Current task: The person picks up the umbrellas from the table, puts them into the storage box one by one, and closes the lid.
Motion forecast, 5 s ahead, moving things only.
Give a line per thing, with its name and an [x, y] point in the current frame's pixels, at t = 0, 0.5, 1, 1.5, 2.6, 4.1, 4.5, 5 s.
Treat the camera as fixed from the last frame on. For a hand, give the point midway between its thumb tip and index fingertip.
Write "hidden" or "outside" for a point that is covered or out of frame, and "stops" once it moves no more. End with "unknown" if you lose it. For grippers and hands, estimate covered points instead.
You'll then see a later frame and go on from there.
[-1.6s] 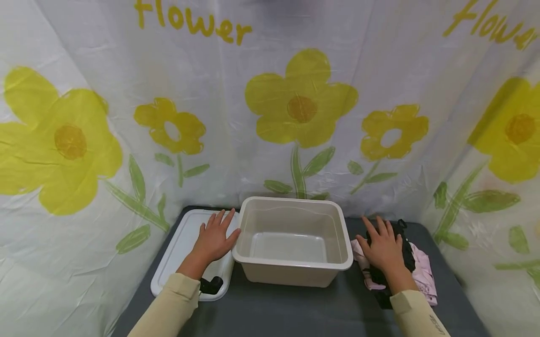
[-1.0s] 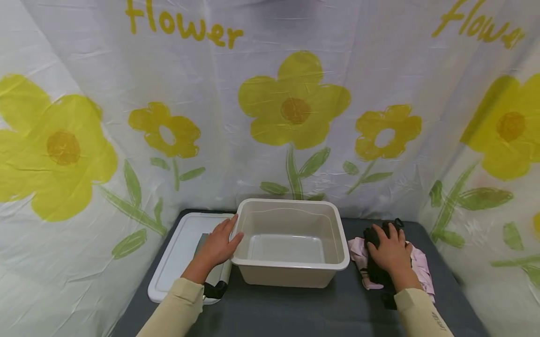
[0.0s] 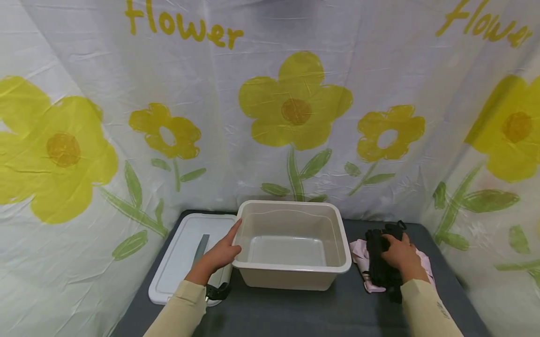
small black folded umbrella: [397, 244] [395, 243] [387, 237] [372, 231] [324, 220] [287, 232] [284, 232] [280, 236]
right hand: [379, 244] [378, 243] [371, 237] [358, 230] [317, 221] [279, 229] [275, 230] [270, 233]

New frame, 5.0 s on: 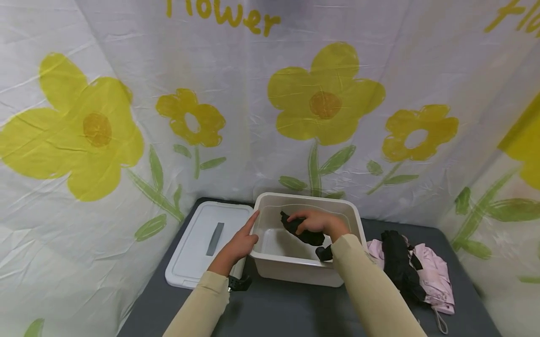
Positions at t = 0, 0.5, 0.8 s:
small black folded umbrella: [303, 230] [295, 233] [290, 237]
right hand: [288, 226] [281, 229] [276, 233]

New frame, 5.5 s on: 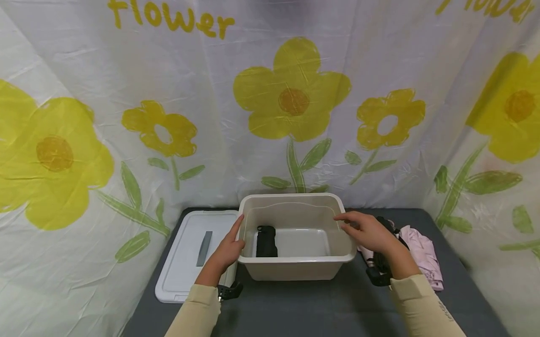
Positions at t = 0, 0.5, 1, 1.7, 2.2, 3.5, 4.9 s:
large black folded umbrella: [391, 245] [391, 245] [391, 245] [385, 251] [383, 249] [379, 245] [366, 226]
right hand: [332, 223] [347, 224] [356, 230] [367, 235] [366, 237] [362, 235] [352, 208]

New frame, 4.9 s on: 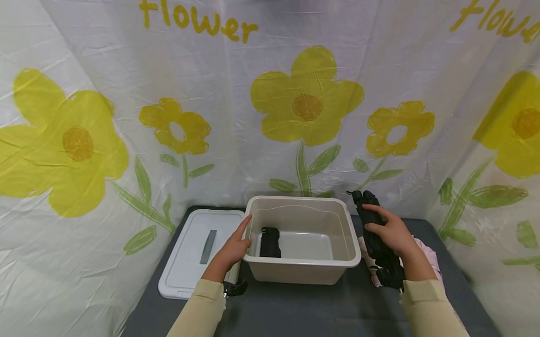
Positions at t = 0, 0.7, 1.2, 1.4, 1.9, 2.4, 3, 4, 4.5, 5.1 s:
large black folded umbrella: [375, 230] [361, 220] [349, 212] [342, 210] [321, 213] [308, 221] [305, 230] [301, 238] [289, 244] [290, 244]
right hand: [358, 213] [343, 207] [332, 201] [325, 199] [304, 204] [289, 216] [286, 226] [285, 234] [281, 227] [283, 221]

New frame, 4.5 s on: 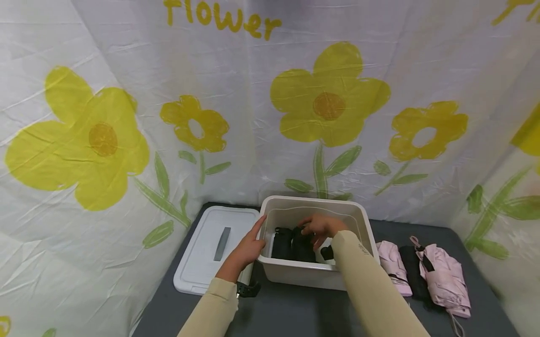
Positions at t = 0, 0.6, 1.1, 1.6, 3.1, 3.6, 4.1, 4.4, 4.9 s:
small pink folded umbrella: [392, 267] [392, 267] [392, 267] [392, 267] [392, 267] [406, 269] [401, 266] [401, 266] [405, 264]
right hand: [296, 228] [298, 223] [314, 221] [343, 221] [379, 250] [373, 260] [374, 262] [377, 261] [384, 254]

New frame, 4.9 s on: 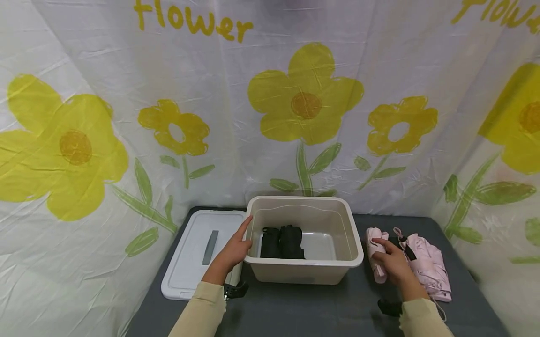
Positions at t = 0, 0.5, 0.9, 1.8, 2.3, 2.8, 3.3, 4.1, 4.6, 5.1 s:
small pink folded umbrella: [376, 254] [376, 243] [374, 230] [359, 216] [344, 213] [329, 212] [318, 217] [309, 226] [311, 229] [309, 238]
right hand: [368, 247] [368, 233] [366, 222] [350, 211] [336, 208] [321, 208] [309, 215] [301, 229] [302, 232] [300, 237]

